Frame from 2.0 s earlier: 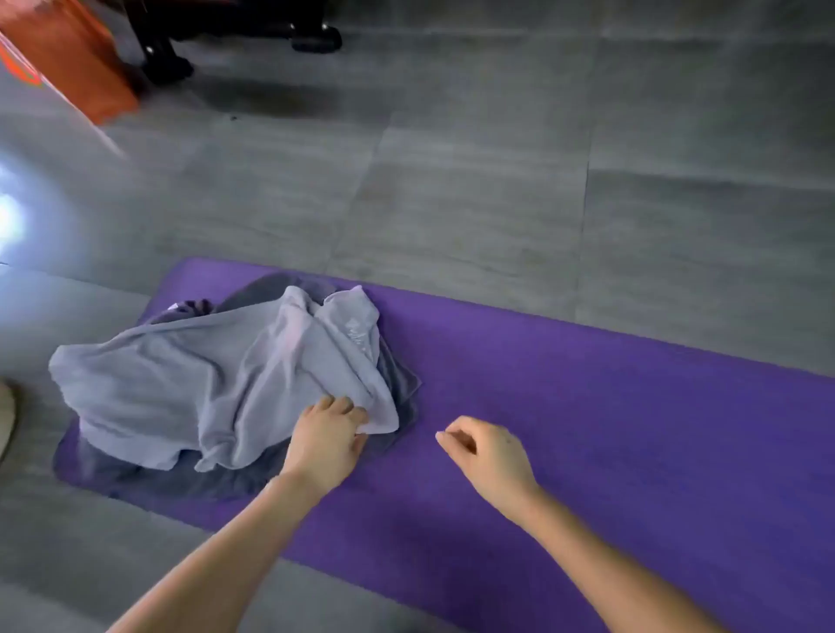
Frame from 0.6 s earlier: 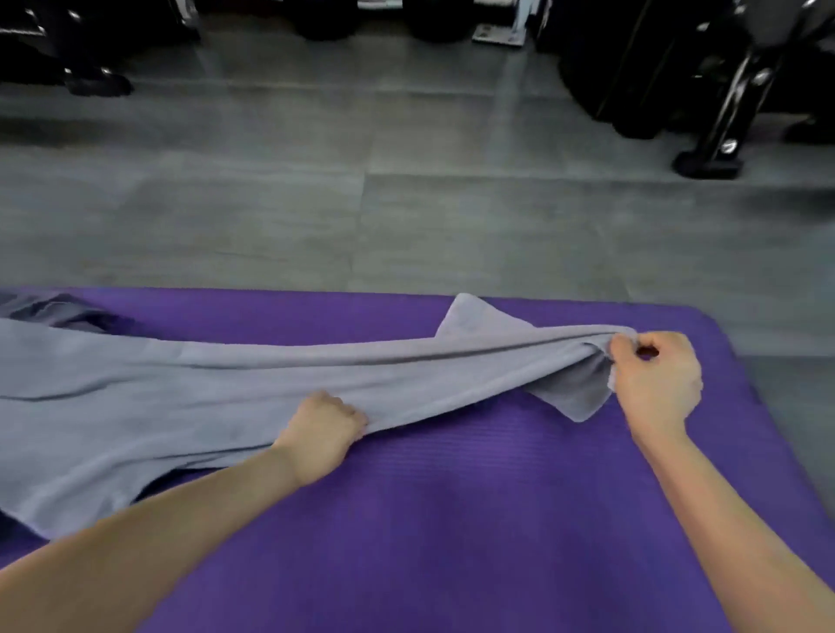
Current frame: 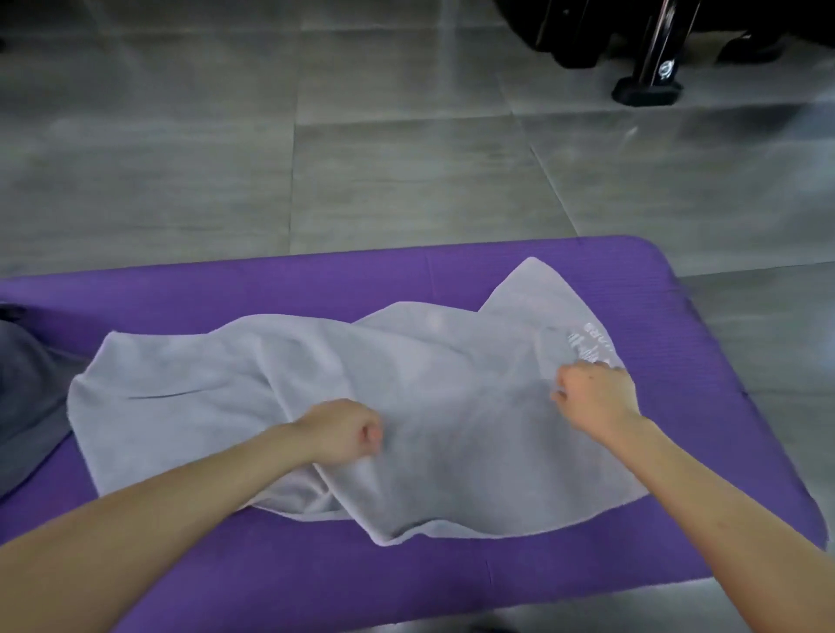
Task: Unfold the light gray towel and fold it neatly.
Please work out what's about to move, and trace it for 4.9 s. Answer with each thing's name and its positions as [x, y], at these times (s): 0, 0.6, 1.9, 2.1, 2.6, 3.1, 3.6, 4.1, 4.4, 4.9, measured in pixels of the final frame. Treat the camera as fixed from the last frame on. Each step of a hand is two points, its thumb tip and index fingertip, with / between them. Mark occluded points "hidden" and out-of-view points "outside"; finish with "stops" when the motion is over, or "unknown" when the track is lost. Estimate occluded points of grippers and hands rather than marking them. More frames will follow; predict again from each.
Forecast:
light gray towel: [378, 411] [390, 413] [304, 466] [327, 430] [352, 399] [349, 389] [416, 351] [495, 381] [484, 363] [466, 377]
left hand: [375, 436]/[379, 441] [199, 451]/[183, 451] outside [61, 348]/[77, 348] [153, 283]/[157, 267] [370, 310]/[379, 301] [497, 377]/[499, 382] [534, 337]/[535, 335] [503, 244]/[504, 245] [521, 297]/[522, 290]
right hand: [559, 385]/[563, 377] [376, 367]/[374, 342] [513, 406]/[504, 411] [434, 273]/[432, 274] [415, 251]/[410, 239] [584, 468]/[593, 426] [636, 419]/[633, 423] outside/[828, 368] [668, 243]/[669, 246] [648, 342]/[657, 331]

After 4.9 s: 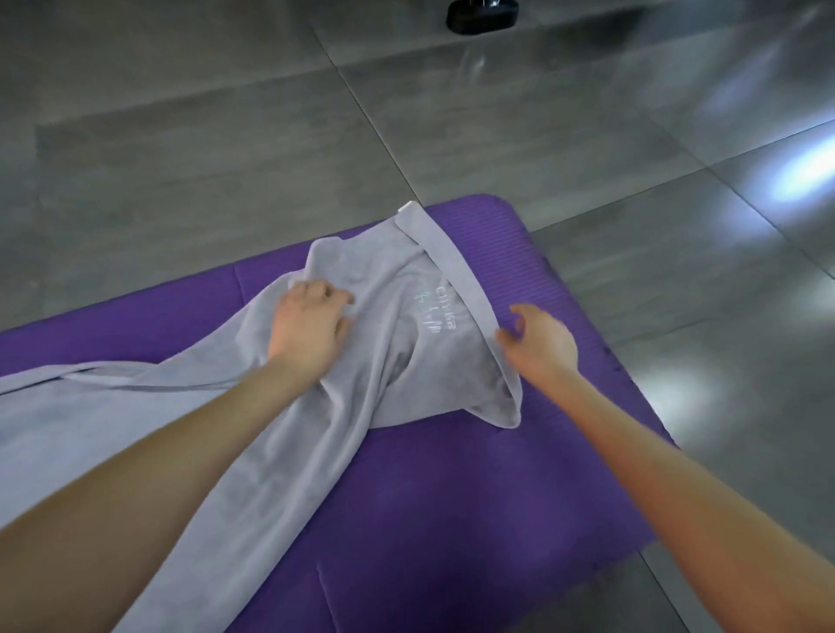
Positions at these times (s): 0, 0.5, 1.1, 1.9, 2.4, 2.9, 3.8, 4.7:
light gray towel: [287, 437] [244, 441] [320, 463] [304, 448] [273, 459] [121, 521] [51, 567] [201, 481]
left hand: [340, 315]/[344, 302] [346, 438]/[355, 421] [352, 369]/[361, 345] [359, 316]/[352, 285] outside outside outside outside
right hand: [500, 329]/[511, 309] [578, 388]/[576, 390] [543, 311]/[552, 310] [490, 229]/[486, 214] [183, 365]/[184, 354] outside outside [140, 349]/[144, 340]

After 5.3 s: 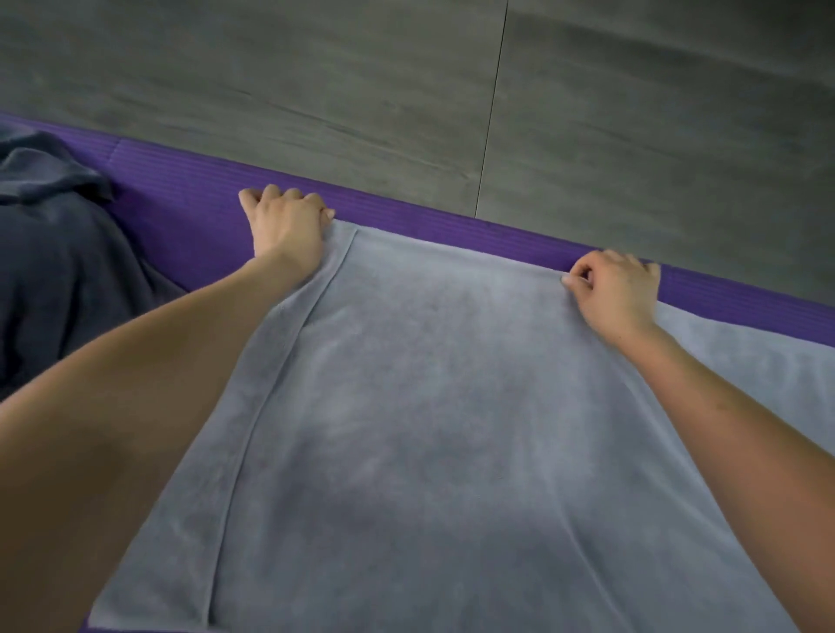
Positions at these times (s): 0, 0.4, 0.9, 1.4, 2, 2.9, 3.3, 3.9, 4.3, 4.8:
light gray towel: [548, 457] [525, 470] [525, 470] [525, 470] [536, 459] [519, 422] [519, 422] [519, 422] [586, 433] [563, 461]
left hand: [324, 204]/[308, 210] [299, 315]/[277, 329] [233, 473]/[225, 463] [256, 497]/[247, 496] [117, 588]/[89, 624] [525, 622]/[556, 608] outside outside outside outside
right hand: [568, 274]/[574, 279] [458, 330]/[460, 326] [347, 462]/[356, 471] [358, 505]/[366, 514] outside outside outside outside outside outside

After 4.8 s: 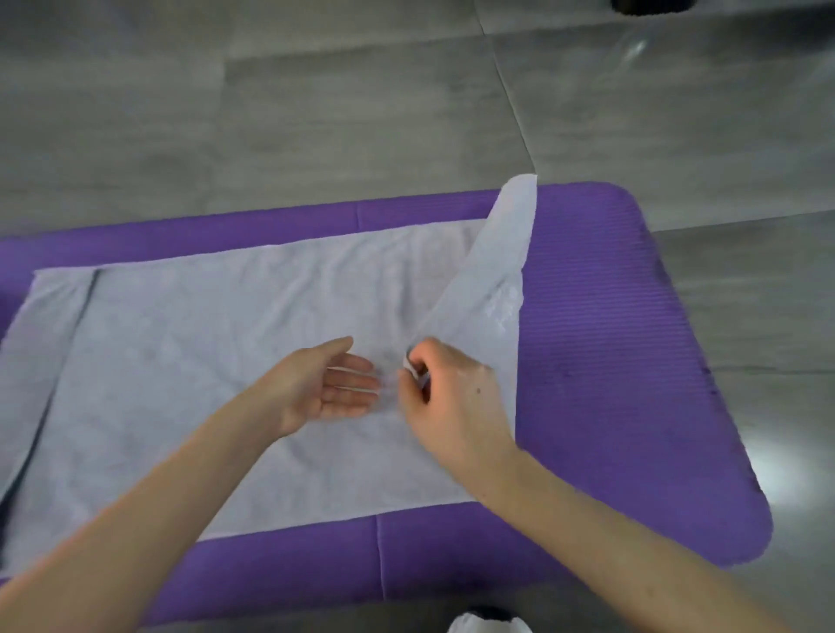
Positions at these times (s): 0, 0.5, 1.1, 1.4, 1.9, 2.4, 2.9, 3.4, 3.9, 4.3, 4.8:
light gray towel: [274, 359] [260, 390] [238, 396] [226, 396] [229, 407] [203, 409] [177, 401] [174, 407] [170, 400] [170, 400] [183, 399]
left hand: [356, 342]/[373, 371] [294, 433]/[292, 441] [195, 433]/[196, 431] [54, 461]/[51, 459] [39, 516]/[31, 524] outside outside outside [35, 435]/[46, 420] [131, 412]/[154, 401] [304, 493]/[300, 469]
right hand: [409, 367]/[415, 373] [334, 359]/[324, 355] [314, 268]/[315, 276] [251, 242]/[245, 246] [179, 299]/[191, 296] [151, 248]/[148, 249] [9, 255]/[22, 262] [71, 258]/[81, 245] [282, 294]/[289, 278] [330, 289]/[316, 281] [321, 278]/[318, 274]

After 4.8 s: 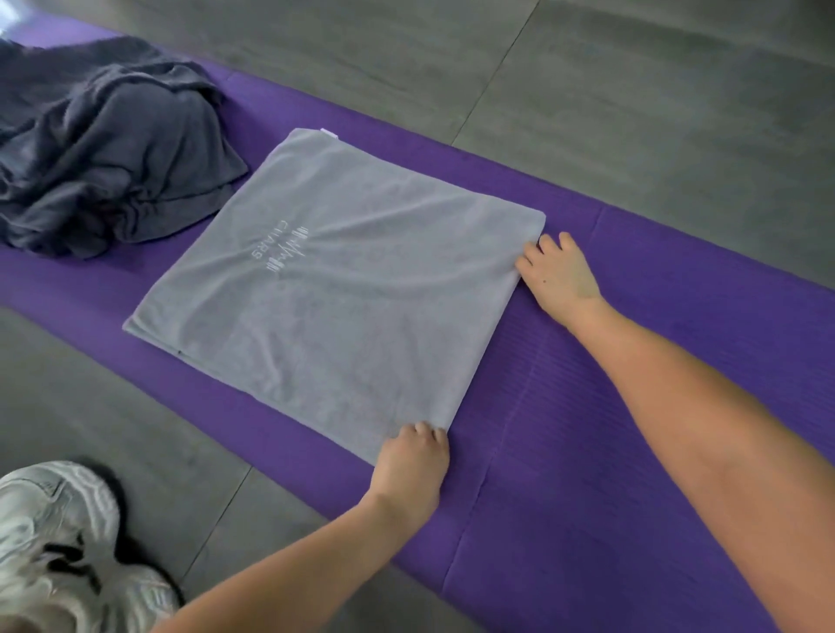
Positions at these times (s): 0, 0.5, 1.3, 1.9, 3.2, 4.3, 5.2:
light gray towel: [352, 300] [350, 300] [437, 394] [417, 360] [483, 351] [478, 390] [479, 369]
left hand: [426, 459]/[430, 433] [399, 455]/[403, 461] [345, 568]/[357, 575] [246, 356]/[255, 360] [344, 324]/[328, 307] [335, 329]/[338, 328] [345, 343]/[338, 342]
right hand: [537, 268]/[533, 261] [534, 268]/[533, 267] [672, 415]/[673, 419] [494, 208]/[480, 211] [637, 403]/[666, 403] [647, 423]/[649, 410] [603, 445]/[587, 410]

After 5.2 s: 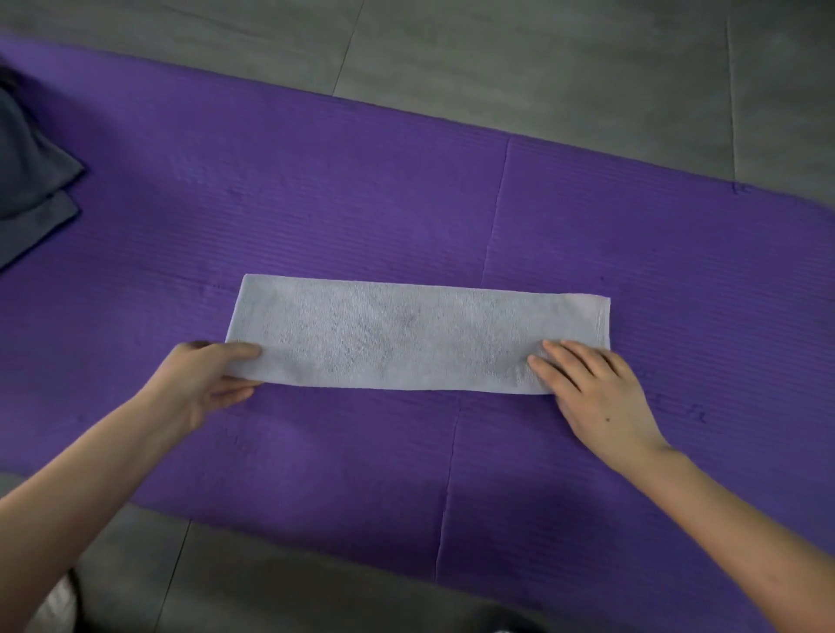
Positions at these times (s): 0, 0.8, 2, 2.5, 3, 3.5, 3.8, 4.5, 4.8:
light gray towel: [424, 337] [368, 348] [344, 292] [345, 290] [360, 356] [362, 339] [350, 316] hidden hidden
left hand: [263, 351]/[255, 351] [372, 539]/[401, 508] [349, 349]/[330, 316] [340, 408]/[358, 331] [325, 355]/[323, 345] [299, 294]/[323, 345] [307, 262]/[339, 290] unknown
right hand: [559, 382]/[537, 353] [443, 479]/[436, 462] [379, 312]/[409, 326] [409, 393]/[369, 329] [389, 362]/[387, 310] [373, 293]/[397, 291] [371, 282]/[375, 294] unknown

